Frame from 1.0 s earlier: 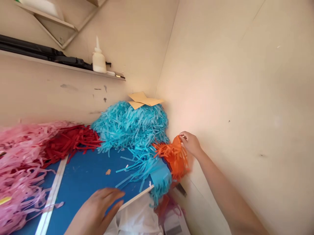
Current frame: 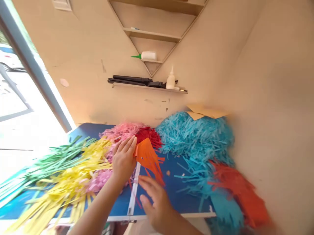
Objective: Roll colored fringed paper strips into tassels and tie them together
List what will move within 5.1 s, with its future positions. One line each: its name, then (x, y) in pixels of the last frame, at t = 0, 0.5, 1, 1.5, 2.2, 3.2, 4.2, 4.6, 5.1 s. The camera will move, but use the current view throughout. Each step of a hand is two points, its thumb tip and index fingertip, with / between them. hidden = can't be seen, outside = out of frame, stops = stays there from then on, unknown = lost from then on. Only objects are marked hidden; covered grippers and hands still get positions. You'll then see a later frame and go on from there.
orange fringed paper sheet: (147, 155) (111, 171) (137, 180) (164, 194) (163, 197) (162, 193) (164, 190) stops
left hand: (132, 153)/(139, 139) (97, 179)/(109, 159) (112, 195)/(123, 174) (157, 202)/(161, 190) (156, 207)/(161, 196) (154, 187)/(151, 193) (154, 191)/(158, 195) (157, 190)/(157, 191) (158, 183)/(154, 190)
right hand: (144, 198)/(138, 181) (95, 214)/(108, 187) unknown

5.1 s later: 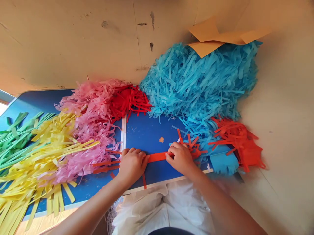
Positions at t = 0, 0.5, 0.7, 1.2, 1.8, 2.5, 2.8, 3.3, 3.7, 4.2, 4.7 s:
left hand: (148, 155)/(144, 161) (151, 162)/(153, 161) (152, 162)/(152, 160) (146, 161)/(148, 163) (145, 160)/(146, 163) (146, 160)/(150, 159) (148, 158)/(152, 158) (150, 155)/(151, 157) (146, 160)/(148, 162) (145, 159)/(145, 163) (150, 161)/(156, 160)
right hand: (168, 153)/(170, 156) (163, 161)/(162, 161) (163, 154)/(163, 157) (164, 154)/(165, 159) (167, 153)/(171, 154) (166, 151)/(168, 151) (158, 155)/(160, 156) (156, 155)/(158, 154) (167, 154)/(164, 157) (168, 152)/(170, 155) (170, 151)/(172, 153)

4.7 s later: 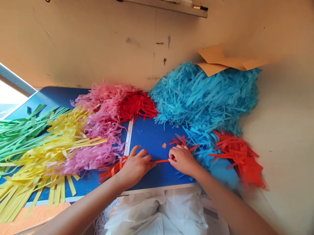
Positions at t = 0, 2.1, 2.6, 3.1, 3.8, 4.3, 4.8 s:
orange fringed paper sheet: (161, 161) hidden (155, 206) (157, 208) (164, 223) (160, 220) (159, 221)
right hand: (172, 157)/(173, 160) (177, 127)/(175, 125) (184, 132)/(180, 130) (166, 175)/(162, 177) (177, 182)/(174, 181) (175, 195)/(176, 191) (177, 198)/(178, 196)

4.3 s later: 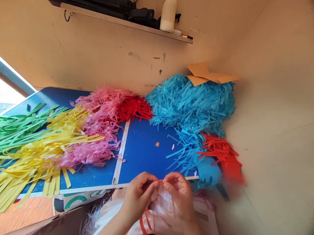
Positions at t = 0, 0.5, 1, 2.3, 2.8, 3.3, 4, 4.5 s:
orange fringed paper sheet: (150, 202) (149, 203) (148, 209) (148, 208) (155, 206) (153, 207) (159, 208) (166, 212)
left hand: (159, 180)/(159, 185) (157, 184)/(162, 187) (158, 188)/(161, 193) (155, 196)/(157, 195) (160, 195)/(162, 201) (160, 201)/(157, 205) (186, 203)/(182, 209) (190, 207)/(183, 210)
right hand: (164, 182)/(166, 180) (166, 186)/(166, 183) (165, 189)/(165, 188) (161, 195)/(159, 196) (165, 195)/(160, 196) (196, 201)/(192, 200) (192, 204)/(190, 204) (261, 226)/(250, 218)

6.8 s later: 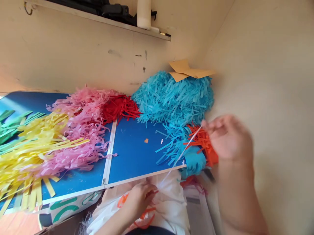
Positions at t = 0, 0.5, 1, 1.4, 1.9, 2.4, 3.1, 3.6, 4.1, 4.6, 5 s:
orange fringed paper sheet: (140, 210) (126, 197) (134, 199) (142, 200) (128, 206) stops
blue fringed paper sheet: (194, 159) (194, 159) (195, 157) (202, 140) (153, 147) (98, 145) (61, 155) (67, 160) (127, 155) (137, 161) (142, 165)
thin white string: (181, 157) (172, 162) stops
left hand: (154, 194)/(157, 195) (154, 198)/(154, 203) unknown
right hand: (223, 117)/(221, 126) (189, 146)/(189, 148) (195, 149)/(196, 151) (217, 119)/(219, 119) (150, 132)/(146, 136) (101, 176)/(90, 169) (50, 208)/(45, 180) unknown

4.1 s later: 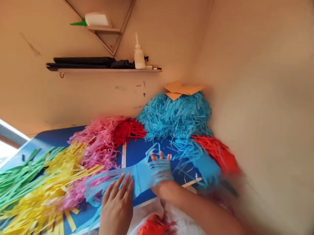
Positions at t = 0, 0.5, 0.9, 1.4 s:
blue fringed paper sheet: (141, 176) (150, 180) (155, 184) (151, 183)
left hand: (127, 194)/(135, 181) (148, 197)/(154, 187) (153, 203)/(158, 189) (148, 202)/(147, 181)
right hand: (141, 173)/(139, 162) (160, 200)/(153, 187) (162, 182)/(159, 171) (162, 197)/(157, 188)

